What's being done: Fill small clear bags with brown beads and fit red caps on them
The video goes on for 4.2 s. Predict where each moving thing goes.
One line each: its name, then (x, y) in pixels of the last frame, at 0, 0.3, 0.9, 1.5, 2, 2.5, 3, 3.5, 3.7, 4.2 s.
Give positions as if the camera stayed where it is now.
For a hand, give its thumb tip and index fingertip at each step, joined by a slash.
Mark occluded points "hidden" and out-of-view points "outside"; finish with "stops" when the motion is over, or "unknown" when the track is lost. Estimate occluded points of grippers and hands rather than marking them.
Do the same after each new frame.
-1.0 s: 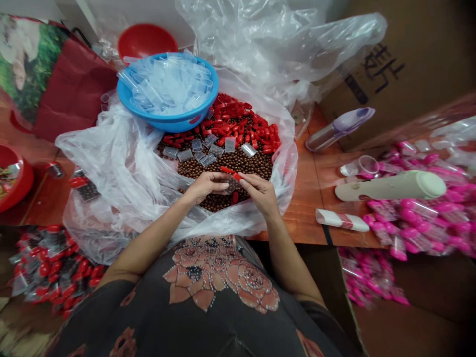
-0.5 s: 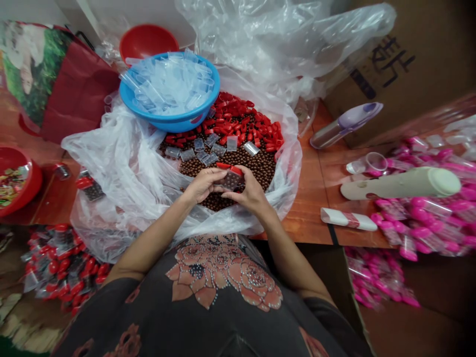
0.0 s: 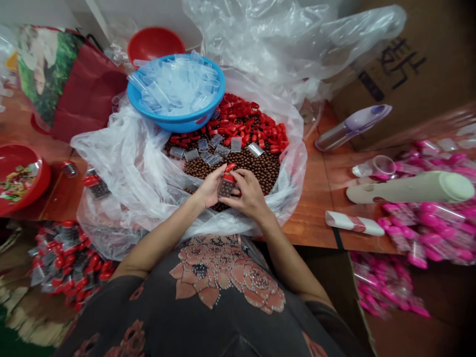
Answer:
clear bead-filled pack with red cap: (227, 184) (219, 184) (224, 186) (226, 184) (216, 190) hidden hidden hidden hidden hidden
small red cap: (241, 197) (241, 197) (241, 197) (241, 197) (241, 197) (241, 197) (241, 197) (239, 197) (240, 197) (264, 183)
small clear plastic pack: (213, 160) (213, 160) (213, 160) (213, 160) (213, 160) (213, 160) (213, 160) (229, 174) (238, 173) (247, 170)
left hand: (227, 166)/(239, 173) (219, 164)/(230, 173) (224, 165)/(236, 175) (225, 165)/(233, 167) (209, 168)/(216, 169) (72, 140)/(71, 137) (209, 159)/(213, 153) (229, 173)/(229, 174) (241, 173)/(241, 174) (247, 172)/(246, 169)
right hand: (221, 199)/(227, 172) (247, 175)/(244, 173) (235, 179)/(227, 177) (223, 195)/(228, 167) (216, 201)/(217, 174) (252, 175)/(248, 169) (255, 160)/(247, 151) (239, 201)/(241, 198) (240, 199)/(240, 197) (265, 183)/(264, 175)

